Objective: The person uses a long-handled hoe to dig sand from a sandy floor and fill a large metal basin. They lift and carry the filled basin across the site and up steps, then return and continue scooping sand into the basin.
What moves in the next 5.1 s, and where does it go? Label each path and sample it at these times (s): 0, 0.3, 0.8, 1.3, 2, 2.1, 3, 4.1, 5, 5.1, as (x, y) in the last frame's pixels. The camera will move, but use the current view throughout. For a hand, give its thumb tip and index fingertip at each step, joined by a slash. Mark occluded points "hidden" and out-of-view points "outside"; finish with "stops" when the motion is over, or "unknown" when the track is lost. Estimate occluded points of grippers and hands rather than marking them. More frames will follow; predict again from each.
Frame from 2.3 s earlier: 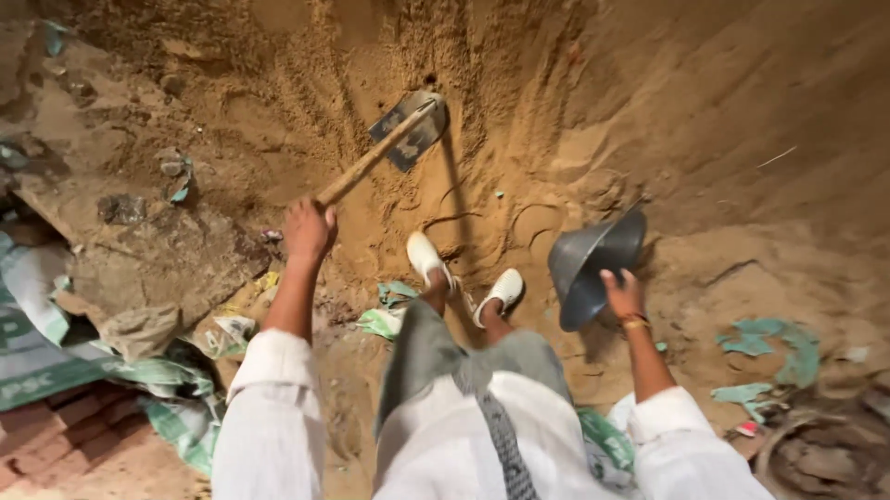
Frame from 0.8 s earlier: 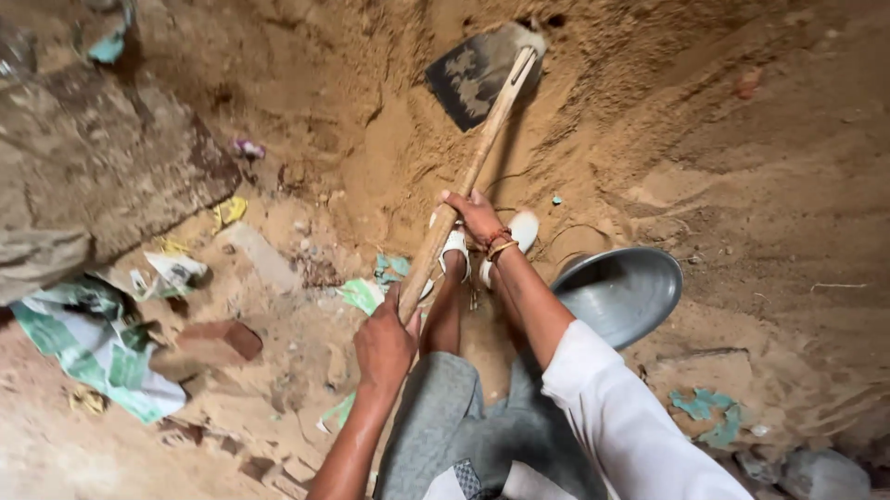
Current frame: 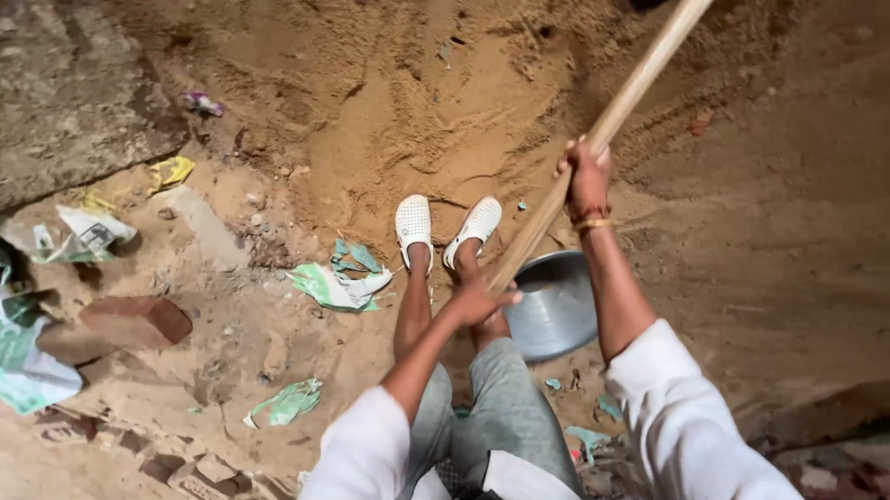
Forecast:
long-handled hoe: (612, 118) (560, 135) (491, 226) (536, 219) (547, 283) (538, 260) (377, 118) (455, 238) (520, 336) (526, 323)
left hand: (520, 298)/(510, 278) (500, 306)/(492, 297) (503, 381)/(492, 380) (517, 266)/(518, 284) (567, 290)/(555, 303) (547, 251)/(539, 261) (422, 148)/(413, 168) (496, 289)/(501, 291) (552, 332)/(543, 340) (558, 324)/(547, 332)
right hand: (569, 146)/(578, 144) (514, 206)/(522, 211) (468, 284)/(473, 291) (529, 274)/(527, 285) (567, 468)/(580, 451) (555, 436)/(565, 420) (450, 340)/(467, 313) (492, 345)/(488, 352) outside outside

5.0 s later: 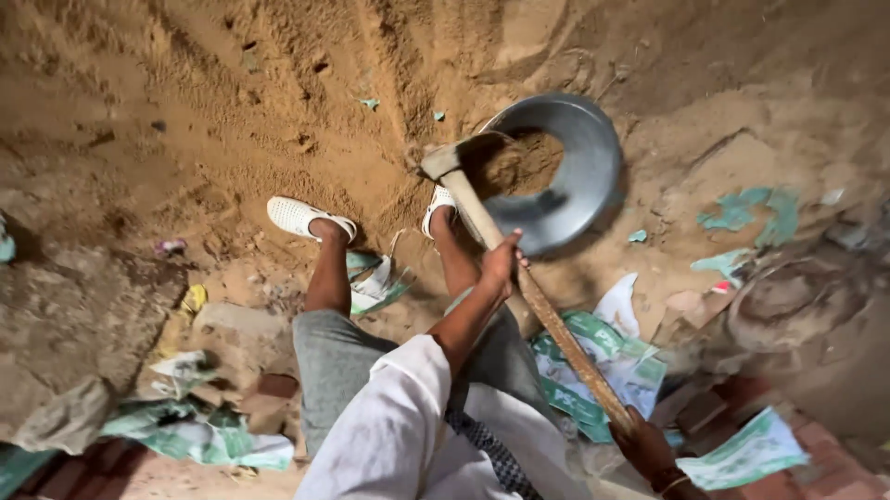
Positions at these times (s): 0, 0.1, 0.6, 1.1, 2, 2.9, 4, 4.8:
long-handled hoe: (501, 250) (501, 234) (428, 116) (416, 261) (484, 243) (490, 103) (441, 237) (535, 270)
left hand: (516, 231)/(515, 242) (523, 216)/(521, 230) (449, 160)/(450, 167) (444, 309)/(440, 315) (488, 209)/(493, 226) (485, 177)/(475, 185) (462, 278)/(464, 282) (540, 245)/(540, 249)
right hand: (606, 427)/(616, 419) (591, 409)/(602, 399) (432, 218)/(442, 193) (417, 360)/(422, 358) (568, 426)/(578, 399) (458, 208)/(478, 193) (458, 369)/(454, 356) (627, 449)/(631, 434)

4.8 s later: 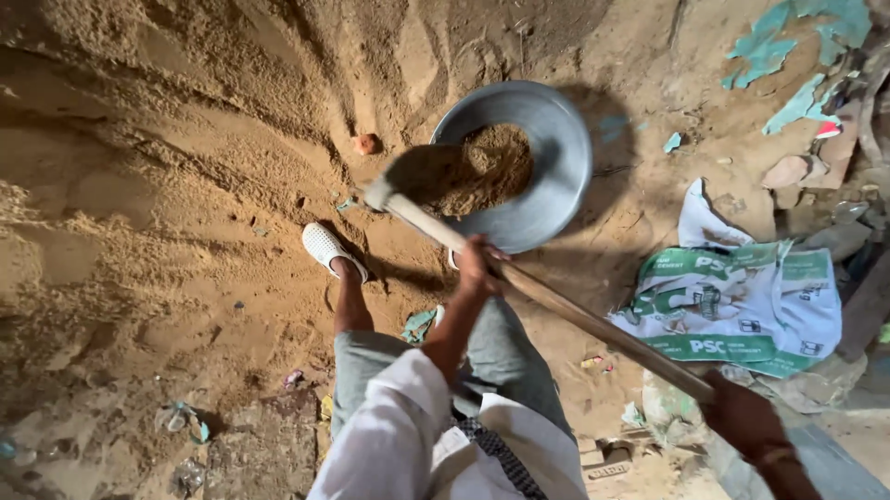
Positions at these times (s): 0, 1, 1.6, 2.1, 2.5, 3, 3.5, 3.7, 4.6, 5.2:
long-handled hoe: (494, 264) (279, 211) (308, 214) (337, 232) (486, 246) (322, 224) (271, 259) (278, 243) (283, 236) (246, 228)
left hand: (485, 238)/(490, 241) (296, 238)/(292, 244) (288, 229)/(294, 231) (267, 211)/(272, 221) (467, 224)/(472, 241) (325, 214)/(328, 221) (275, 345)/(270, 351) (265, 356)/(260, 355) (224, 372)/(221, 363) (261, 301)/(244, 293)
right hand: (701, 400)/(701, 380) (352, 291)/(365, 278) (317, 319)/(329, 309) (370, 359)/(382, 338) (647, 391)/(653, 360) (459, 330)/(455, 311) (409, 308)/(410, 303) (458, 279)/(468, 269) (498, 291)/(503, 297) (483, 313)/(494, 290)

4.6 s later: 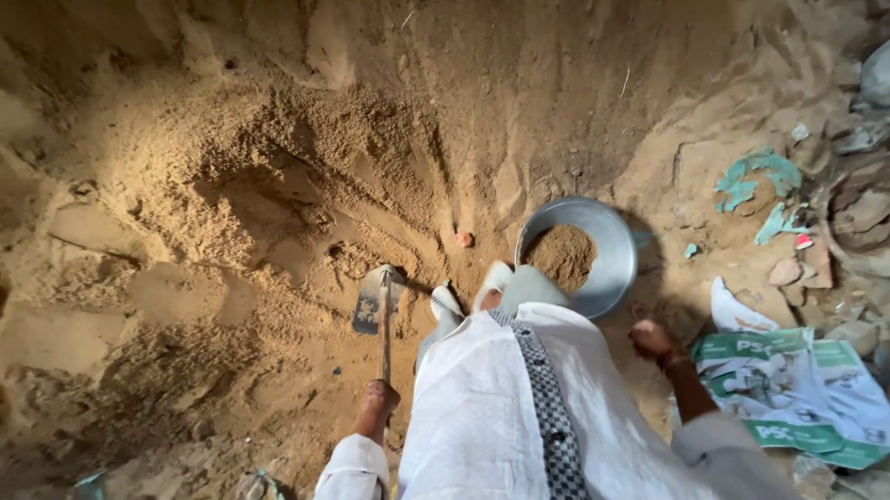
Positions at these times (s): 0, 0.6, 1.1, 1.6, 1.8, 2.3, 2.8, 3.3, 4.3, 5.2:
long-handled hoe: (384, 322) (354, 313) (343, 300) (343, 300) (343, 300) (343, 300) (343, 300) (343, 300) hidden hidden
large metal basin: (577, 256) (577, 256) (577, 256) (577, 256) (577, 256) (550, 277) (556, 265) (555, 256) (638, 306) (671, 380)
left hand: (387, 388)/(381, 384) (426, 327)/(409, 322) (673, 180)/(671, 213) (589, 257)/(576, 244) (522, 238)/(514, 243) (491, 248)/(484, 262) (518, 228)/(504, 230) (506, 224)/(495, 230) (657, 202)/(632, 201) (789, 312)/(763, 296)
right hand: (617, 330)/(619, 339) (647, 293)/(648, 283) (692, 246)/(709, 211) (622, 275)/(604, 270) (597, 276)/(600, 282) (593, 302)/(611, 295) (598, 296)/(615, 288) (608, 258)/(606, 259) (741, 373)/(746, 374) outside

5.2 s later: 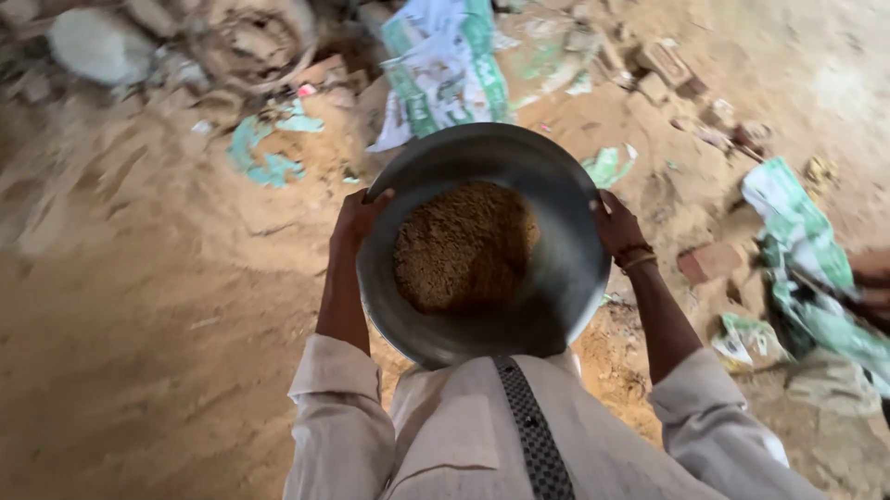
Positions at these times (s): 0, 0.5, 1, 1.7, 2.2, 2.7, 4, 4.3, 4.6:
large metal basin: (483, 247) (586, 221) (609, 141) outside outside outside outside outside outside
left hand: (391, 192)/(383, 201) (526, 153)/(503, 158) (534, 93)/(508, 99) outside outside outside outside outside outside
right hand: (594, 200)/(600, 187) (668, 192)/(655, 193) (672, 90)/(676, 120) outside outside/(852, 10) outside outside outside outside

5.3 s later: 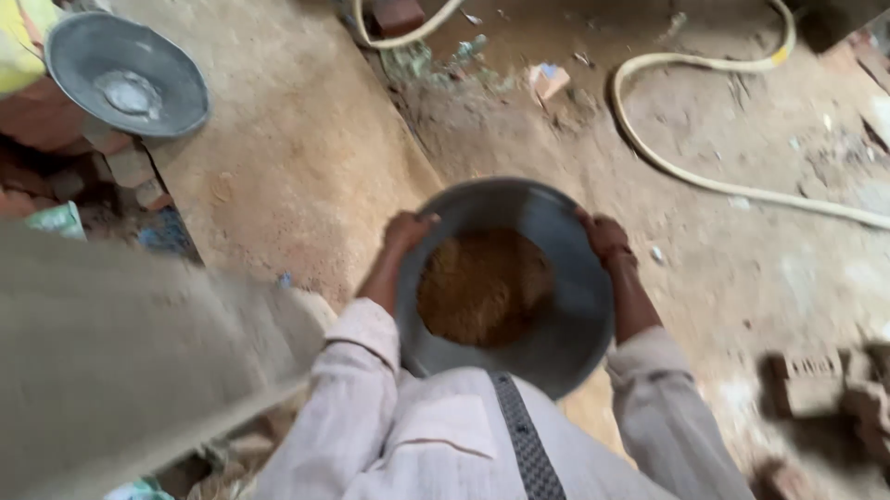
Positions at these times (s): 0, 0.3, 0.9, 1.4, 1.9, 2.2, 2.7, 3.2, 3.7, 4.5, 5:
large metal basin: (503, 286) (478, 215) (385, 96) (327, 28) outside outside outside outside outside outside outside
left hand: (439, 222)/(416, 237) (411, 149)/(391, 170) (294, 79)/(288, 107) (235, 23)/(226, 56) outside outside outside outside outside outside outside/(189, 11)
right hand: (580, 217)/(589, 231) (546, 128)/(562, 157) outside/(430, 0) outside outside outside outside outside outside outside unknown

